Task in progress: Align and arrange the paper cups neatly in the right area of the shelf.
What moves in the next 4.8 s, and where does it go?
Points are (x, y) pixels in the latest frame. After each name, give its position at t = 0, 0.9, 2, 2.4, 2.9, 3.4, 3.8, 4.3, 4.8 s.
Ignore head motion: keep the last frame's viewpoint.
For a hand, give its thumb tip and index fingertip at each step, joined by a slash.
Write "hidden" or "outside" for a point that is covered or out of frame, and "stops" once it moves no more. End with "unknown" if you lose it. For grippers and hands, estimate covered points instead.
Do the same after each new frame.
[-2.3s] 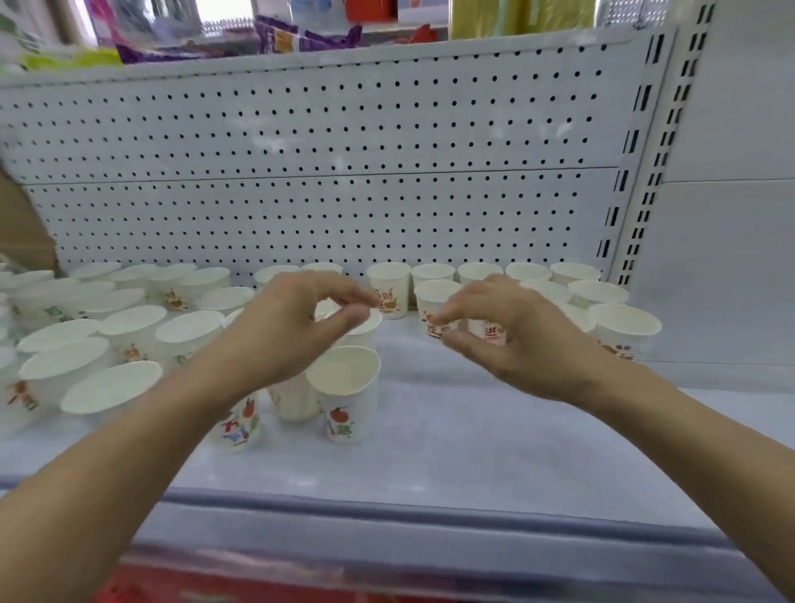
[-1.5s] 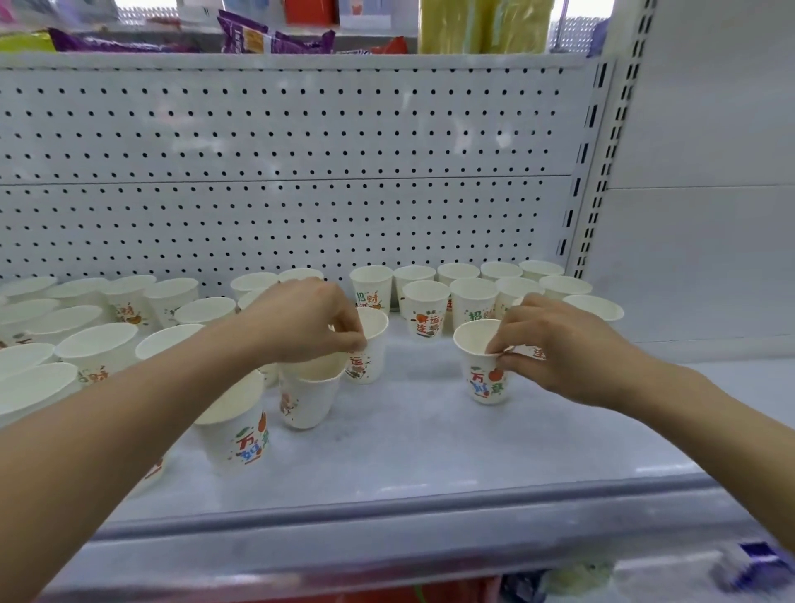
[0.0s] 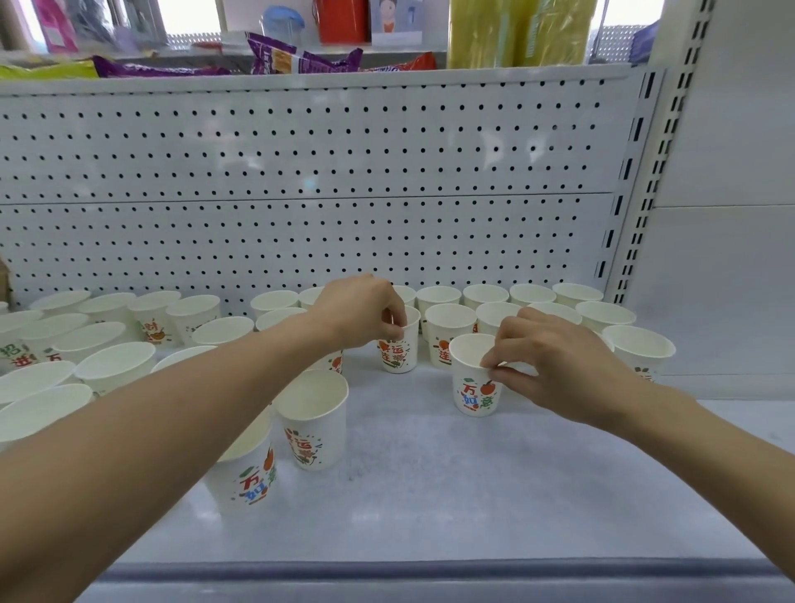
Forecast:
white paper cup with blue and red lettering: (477, 373) (497, 383) (516, 368) (517, 367) (521, 347) stops
white paper cup with red lettering: (399, 342) (397, 325) stops
white paper cup with red lettering: (313, 419) (338, 417) (463, 373) (466, 371) (458, 364) stops
white paper cup with blue and red lettering: (244, 463) (244, 463) (244, 463) (244, 463) (244, 463) (235, 463) (450, 427) (500, 429) (501, 419)
white paper cup with red lettering: (328, 361) (328, 361) (328, 361) (328, 361) (328, 361) (328, 361) (325, 366) (405, 372) (398, 373)
left hand: (401, 328)/(404, 322) (351, 429)/(370, 374) (464, 365)/(470, 355) (470, 360)/(476, 348) (326, 374)/(336, 356) (266, 358)/(282, 340) (319, 359)/(322, 366) (385, 369)/(398, 367) (380, 376)/(400, 350)
right hand: (492, 378)/(488, 374) (516, 387)/(511, 384) (535, 366)/(534, 364) (534, 366)/(532, 363) (391, 383)/(382, 371) (251, 474)/(259, 470) (468, 433)/(466, 430) (522, 437)/(514, 430) (523, 431)/(513, 421)

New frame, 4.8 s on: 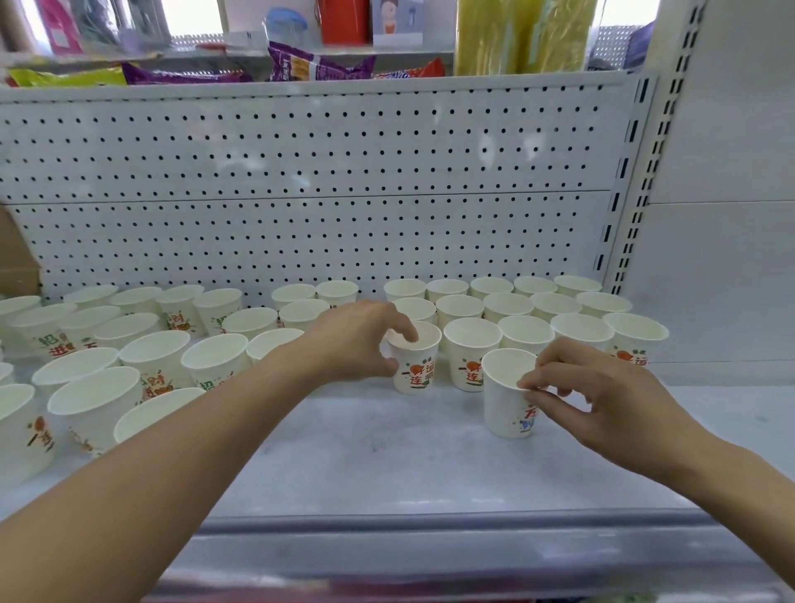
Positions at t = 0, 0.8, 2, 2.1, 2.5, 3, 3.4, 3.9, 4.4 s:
white paper cup with blue and red lettering: (511, 393) (460, 397) (700, 392) (699, 390) (703, 389) (700, 387) (708, 388) (697, 384) (694, 377)
white paper cup with green and red lettering: (273, 344) (285, 366) (615, 390) (618, 388) (629, 389) stops
left hand: (398, 359)/(415, 335) (278, 377)/(289, 362) (619, 383)/(622, 374) (630, 383)/(628, 372) (639, 383)/(634, 370) (642, 377)/(640, 372) (630, 375)/(625, 359) (627, 380)/(624, 372) (644, 397)/(618, 359)
right hand: (531, 402)/(522, 394) (488, 399)/(472, 394) (712, 389)/(702, 382) (708, 387)/(697, 380) (710, 390)/(698, 378) (699, 385)/(687, 379) (721, 385)/(709, 348) (716, 378)/(708, 371) (691, 403)/(709, 314)

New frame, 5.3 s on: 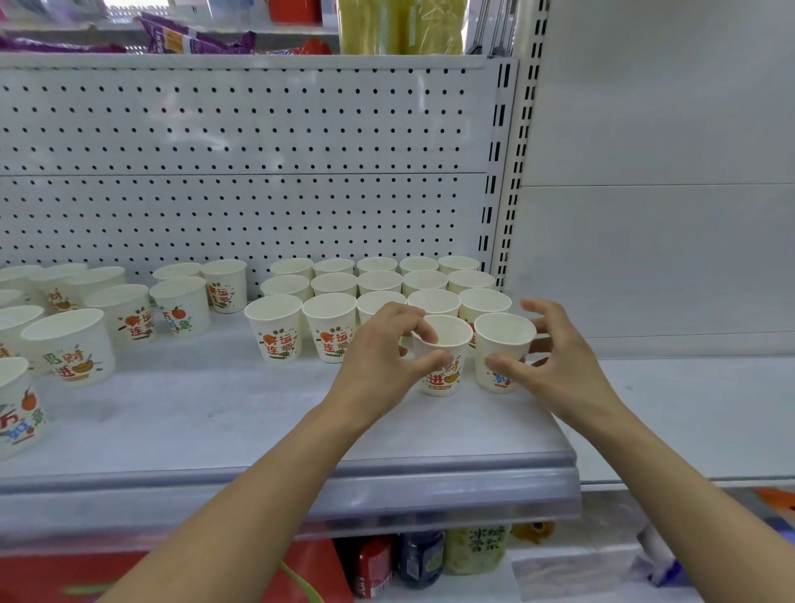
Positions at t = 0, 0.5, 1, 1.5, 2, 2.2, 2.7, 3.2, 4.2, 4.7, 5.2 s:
white paper cup with blue and red lettering: (17, 405) (17, 405) (17, 405) (24, 394) (119, 376) (216, 354) (310, 368) (324, 360) (323, 358) (313, 358) (313, 358)
white paper cup with green and red lettering: (70, 347) (70, 347) (70, 347) (55, 337) (184, 355) (321, 360) (378, 373) (379, 360) (380, 357) (386, 340) (386, 340)
white paper cup with green and red lettering: (12, 329) (12, 329) (12, 329) (12, 329) (12, 329) (12, 329) (12, 329) (12, 329) (12, 329) (12, 329) (29, 341)
left hand: (449, 353)/(436, 343) (446, 354)/(428, 320) (130, 380)/(128, 341) (16, 409)/outside (54, 391)/(73, 398) (168, 382)/(183, 375) (280, 395)/(298, 352) (297, 355)/(308, 350) (302, 353)/(309, 343) (71, 374)/(77, 333) (6, 334)/(4, 330)
right hand: (488, 360)/(517, 301) (494, 337)/(529, 287) (171, 367)/(172, 324) (15, 355)/(48, 299) (172, 364)/(174, 363) (321, 376)/(317, 368) (381, 374)/(377, 362) (393, 359)/(391, 358) (391, 360)/(384, 349) (152, 365)/(149, 339) (169, 297)/(174, 298)

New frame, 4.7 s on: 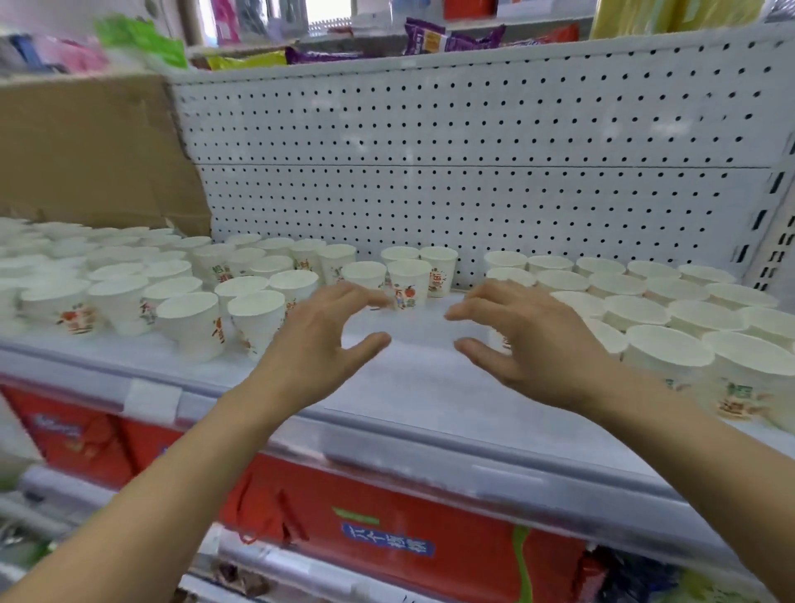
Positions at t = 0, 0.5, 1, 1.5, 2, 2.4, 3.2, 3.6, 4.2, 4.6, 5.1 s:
white paper cup with blue and red lettering: (409, 283) (401, 284) (454, 341) (511, 350) stops
white paper cup with green and red lettering: (293, 290) (301, 298) (361, 315) (417, 351) (484, 382) (673, 418) outside outside outside outside outside
left hand: (386, 335)/(389, 300) (302, 292)/(298, 288) (363, 303)/(370, 302) (428, 336)/(435, 335) (505, 380)/(506, 386) (607, 371)/(610, 332) (774, 410)/(784, 356) (762, 412)/(773, 344) (774, 414)/(785, 342) (776, 421)/(790, 342) (474, 307)/(478, 285)
right hand: (458, 339)/(448, 315) (411, 277)/(410, 278) (472, 330)/(468, 329) (530, 353)/(533, 352) (499, 376)/(500, 366) (730, 417)/(728, 418) outside outside outside outside (584, 283)/(564, 274)

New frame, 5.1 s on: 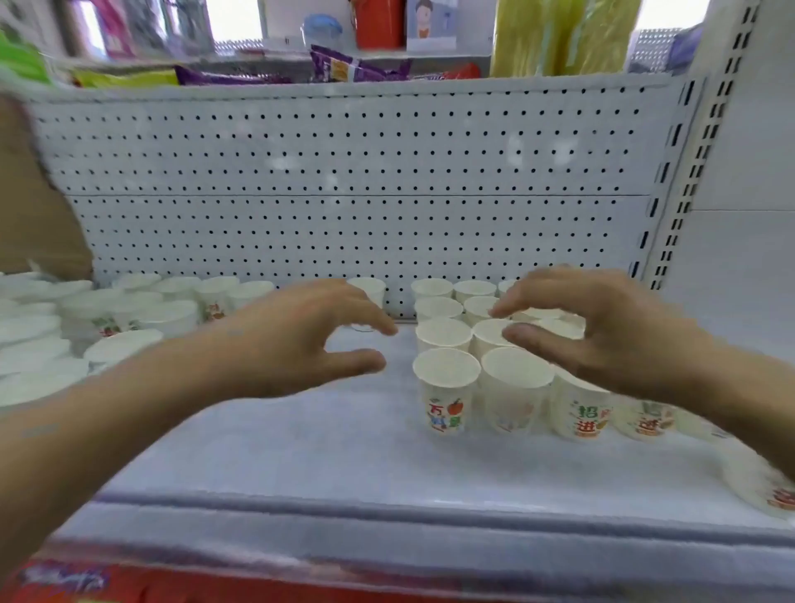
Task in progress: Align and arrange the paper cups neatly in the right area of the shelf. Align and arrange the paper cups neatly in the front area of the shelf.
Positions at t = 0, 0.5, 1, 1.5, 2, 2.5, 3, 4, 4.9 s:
white paper cup with red lettering: (366, 298) (360, 301) (374, 303) (381, 302) (378, 298) (345, 279) stops
white paper cup with green and red lettering: (325, 304) (325, 304) (324, 302) (341, 301) (337, 296) (296, 287) stops
white paper cup with red lettering: (281, 333) (281, 333) (281, 333) (281, 333) (281, 333) (246, 334) (345, 292) (307, 300) (356, 290)
white paper cup with green and red lettering: (251, 295) (251, 295) (251, 295) (251, 295) (251, 295) (251, 295) (286, 318) (267, 299) (246, 294)
white paper cup with colorful lettering: hidden (177, 285) (177, 285) (177, 285) (177, 285) (177, 285) (177, 285) (177, 285) (194, 302)
left hand: (397, 362)/(401, 331) (281, 348)/(304, 326) (313, 296)/(324, 295) (339, 296)/(344, 299) (343, 295)/(354, 282) (228, 285)/(240, 277) (264, 306)/(271, 306) (254, 294)/(256, 298) (182, 271)/(190, 268)
right hand: (507, 328)/(487, 315) (363, 289)/(361, 279) (374, 293)/(380, 292) (385, 297)/(391, 295) (377, 293)/(382, 284) (254, 330)/(242, 317) (330, 282)/(337, 285) (298, 291)/(306, 296) (230, 269)/(232, 263)

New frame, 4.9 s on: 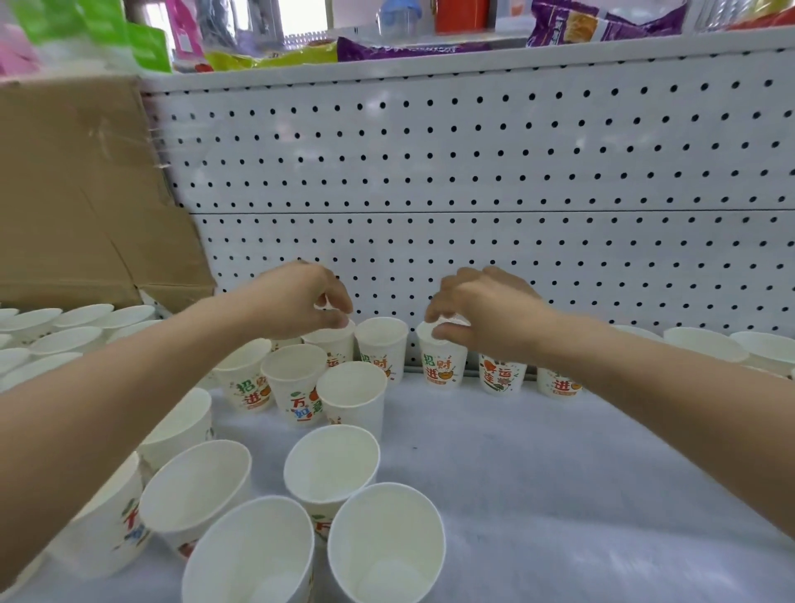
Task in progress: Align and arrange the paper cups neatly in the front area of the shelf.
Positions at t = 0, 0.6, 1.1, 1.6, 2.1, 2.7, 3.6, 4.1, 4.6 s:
white paper cup with green and red lettering: (442, 353) hidden hidden (477, 332) stops
white paper cup with green and red lettering: (381, 347) (392, 350) (413, 326) stops
white paper cup with colorful lettering: (330, 343) (349, 344) (371, 331) stops
white paper cup with blue and red lettering: (296, 382) (296, 382) (295, 389) (438, 401) (566, 410) (590, 410) (618, 414) (643, 422) (644, 418)
white paper cup with green and red lettering: (353, 398) (353, 398) (352, 392) (565, 401) (656, 416) (678, 421) (691, 417) (723, 429) (730, 427)
left hand: (350, 317)/(355, 311) (339, 343)/(342, 340) (299, 390)/(292, 382) (429, 389)/(432, 390) (553, 394)/(557, 394) (576, 398)/(584, 399) (610, 406)/(615, 383) (613, 390)/(608, 367) (612, 426)/(584, 365)
right hand: (427, 320)/(420, 308) (388, 331)/(390, 332) (359, 407)/(348, 389) (588, 392)/(588, 398) (692, 396)/(687, 396) (691, 406)/(690, 404) (702, 403)/(686, 392) (720, 373)/(697, 364) (703, 400)/(690, 392)

